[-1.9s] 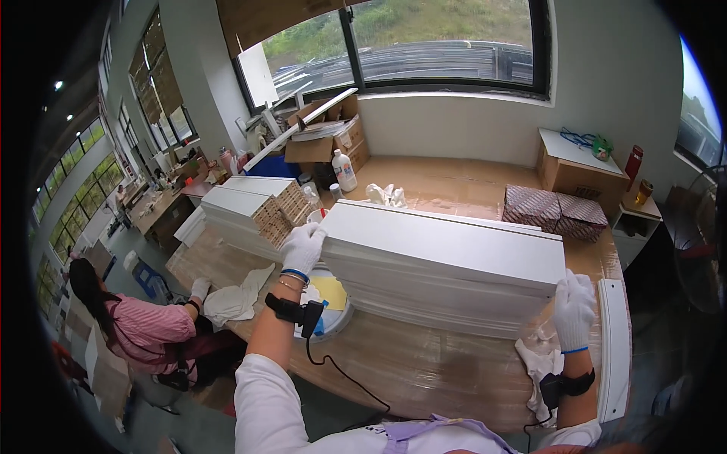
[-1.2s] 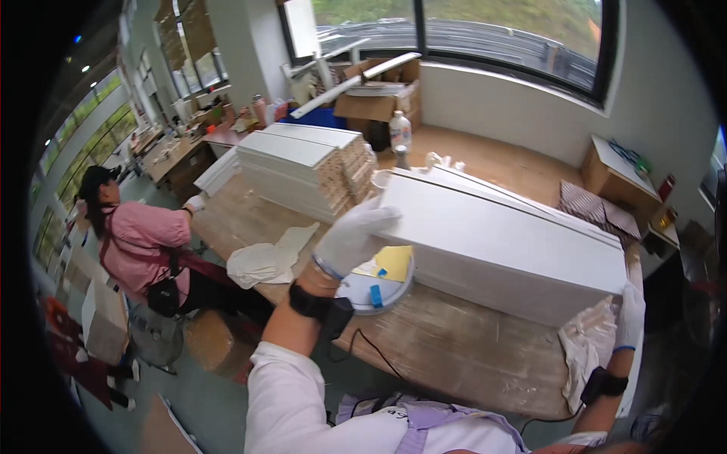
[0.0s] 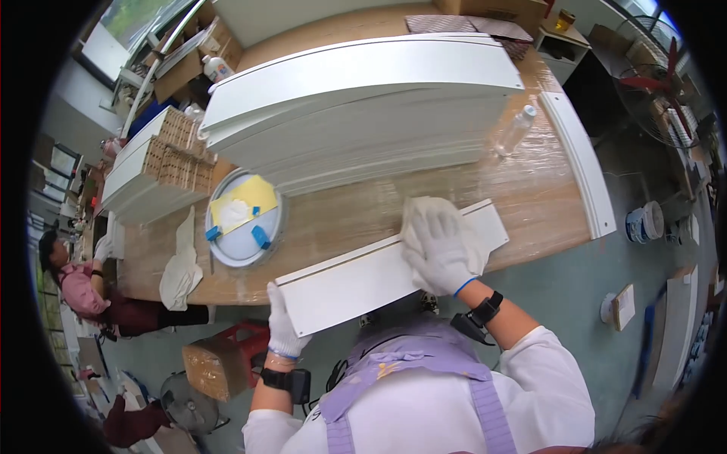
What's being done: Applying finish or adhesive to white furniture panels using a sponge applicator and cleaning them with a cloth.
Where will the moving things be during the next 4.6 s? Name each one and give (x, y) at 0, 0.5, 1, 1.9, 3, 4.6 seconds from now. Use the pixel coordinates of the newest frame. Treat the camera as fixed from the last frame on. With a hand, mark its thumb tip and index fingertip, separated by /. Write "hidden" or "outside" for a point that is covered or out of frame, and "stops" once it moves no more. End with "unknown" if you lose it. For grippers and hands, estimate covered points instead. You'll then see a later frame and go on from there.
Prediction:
white grooved panel: (389, 270) (383, 270) (386, 271) (444, 248) (441, 252) (417, 262)
crumpled white wiping cloth: (432, 227) (446, 238) (450, 238) (320, 246) (548, 215) (505, 261)
left hand: (274, 283)/(309, 272) (266, 276)/(319, 264) (271, 274)/(312, 262) (311, 307)/(300, 275) (293, 298)/(294, 281) (303, 313)/(302, 295)
right hand: (412, 252)/(420, 215) (437, 241)/(448, 212) (464, 255)/(463, 234) (359, 308)/(331, 279) (567, 200)/(571, 181) (501, 236)/(505, 229)

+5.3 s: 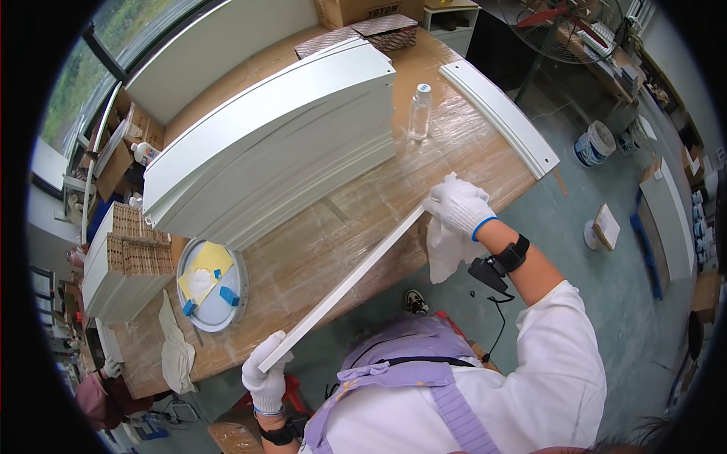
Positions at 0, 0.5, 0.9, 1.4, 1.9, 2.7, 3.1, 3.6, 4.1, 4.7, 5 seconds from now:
white grooved panel: (358, 275) (353, 279) (363, 274) (347, 279) (347, 286) (352, 290) (352, 303) (339, 306) (339, 287) (335, 283) (327, 291)
crumpled white wiping cloth: (446, 238) (430, 237) (456, 254) (438, 202) (293, 308) (434, 178) (452, 163) stops
thin metal scraper blade: (335, 209) (335, 209) (335, 209) (335, 209) (335, 209) (335, 209) (338, 213) (342, 219) (427, 219) (350, 285) (361, 287)
left hand: (281, 354)/(275, 338) (288, 350)/(284, 333) (287, 345)/(285, 333) (283, 347)/(250, 327) (261, 343)/(277, 327) (271, 348)/(279, 337) (285, 370)/(289, 366) (273, 361)/(280, 352) (252, 351)/(258, 341) (252, 336)/(261, 322) (252, 331)/(266, 316)
right hand: (432, 208)/(432, 208) (409, 215)/(423, 216) (450, 213)/(445, 219) (454, 168)/(442, 164) (330, 311)/(306, 306) (439, 185)/(432, 178) (340, 209)/(346, 202) (359, 207)/(359, 205) (438, 223)/(439, 219) (368, 292)/(358, 283) (368, 294)/(369, 290)

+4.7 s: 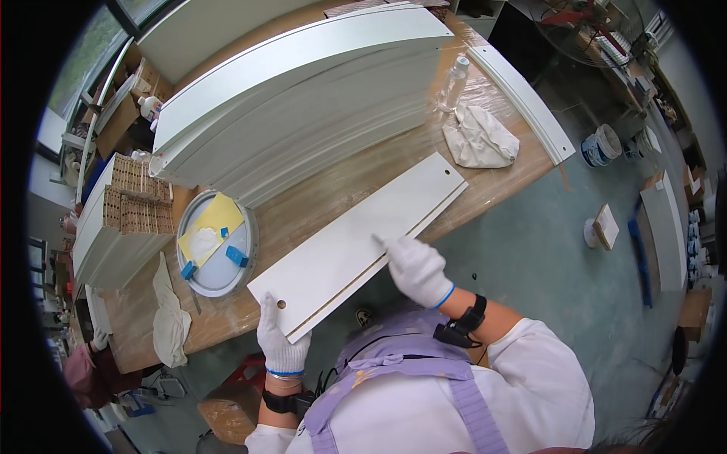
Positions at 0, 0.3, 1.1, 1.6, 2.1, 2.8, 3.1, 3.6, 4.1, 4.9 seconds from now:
white grooved panel: (363, 241) (358, 247) (355, 251) (348, 247) (371, 238) (367, 249) (369, 250) (368, 252) stops
thin metal scraper blade: (381, 243) (367, 278) (263, 353) (225, 369) (427, 221) (426, 174) (426, 158) (425, 137) (443, 142) (473, 151)
left hand: (266, 296)/(276, 281) (267, 289)/(284, 273) (270, 279)/(294, 264) (254, 279)/(289, 255) (303, 293)/(303, 280) (292, 324)/(286, 307) (290, 327)/(284, 312) (290, 329)/(282, 314) (285, 331)/(281, 320) (277, 327)/(270, 310)
right hand: (396, 253)/(386, 243) (397, 255)/(398, 251) (340, 313)/(333, 305) (341, 302)/(337, 294) (448, 213)/(449, 209) (389, 225)/(387, 219) (446, 164)/(445, 159) (432, 171)/(435, 170) (422, 185)/(420, 181) (462, 179)/(465, 175)

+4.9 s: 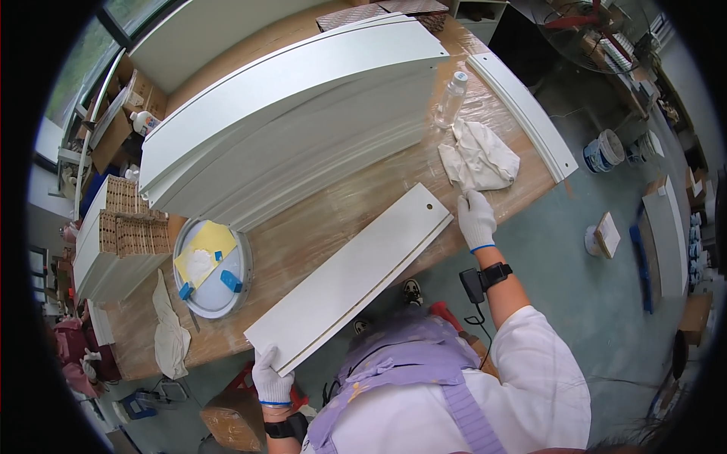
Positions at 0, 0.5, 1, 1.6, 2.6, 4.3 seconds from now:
white grooved panel: (354, 275) (352, 274) (351, 276) (340, 282) hidden (357, 271)
thin metal scraper blade: (463, 191) (456, 201) (449, 210) (417, 210) (292, 288) hidden
left hand: (272, 350)/(265, 333) (264, 345)/(261, 335) (263, 346)/(260, 336) (232, 347)/(255, 326) unknown
right hand: (456, 200)/(460, 196) (458, 215)/(459, 210) (455, 216)/(456, 211) (424, 219)/(427, 214) (306, 312)/(290, 299) (332, 302)/(313, 273)

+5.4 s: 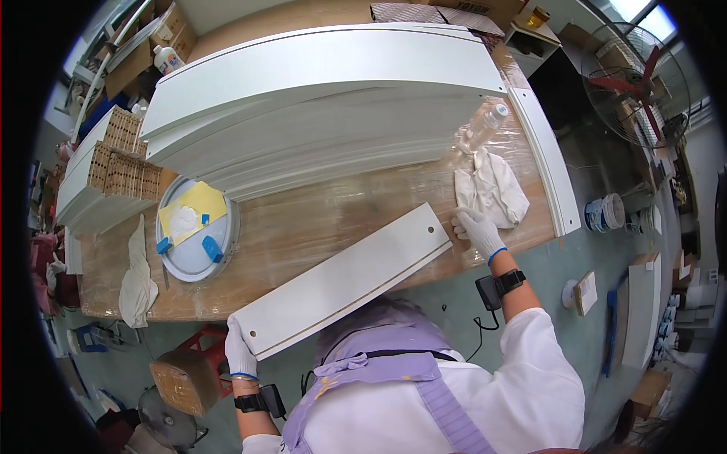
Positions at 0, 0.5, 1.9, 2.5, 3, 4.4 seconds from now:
large blue applicator block: (212, 249) (212, 249) (478, 232) (468, 242) (473, 237) (449, 204)
left hand: (231, 318)/(245, 313) (254, 317)/(263, 319) (238, 308)/(248, 321) (232, 310)/(238, 326) (233, 311)/(238, 325) (245, 335)/(256, 341)
right hand: (460, 211)/(454, 210) (308, 238)/(311, 228) (474, 238)/(477, 226) (465, 248)/(468, 232) (468, 238)/(475, 232) (461, 188)/(449, 205)

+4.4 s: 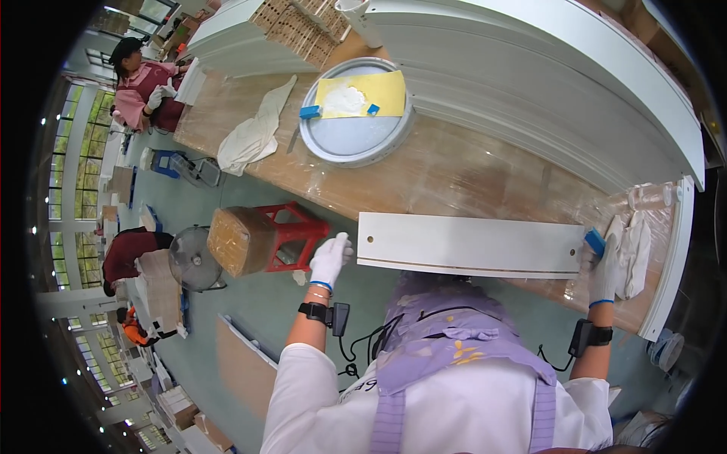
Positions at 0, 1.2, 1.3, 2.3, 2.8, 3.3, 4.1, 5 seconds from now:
white grooved panel: (474, 245) (461, 251) (461, 249) (466, 252) (463, 252) (461, 251) (462, 253) (464, 260)
large blue applicator block: (595, 242) (603, 293) (597, 289) (595, 274) (586, 258) (585, 258) (583, 257) (567, 258)
left hand: (343, 235)/(347, 245) (331, 243)/(333, 228) (330, 242)/(331, 227) (355, 225)/(360, 228) (353, 218)/(350, 228) (351, 217)/(348, 228) (352, 219)/(349, 230) (360, 223)/(355, 239)
right hand: (611, 235)/(592, 242) (621, 291)/(602, 282) (616, 284)/(594, 273) (615, 276)/(603, 265) (587, 259)/(599, 250) (584, 262)/(598, 250) (580, 263)/(594, 250) (573, 258)/(581, 245)

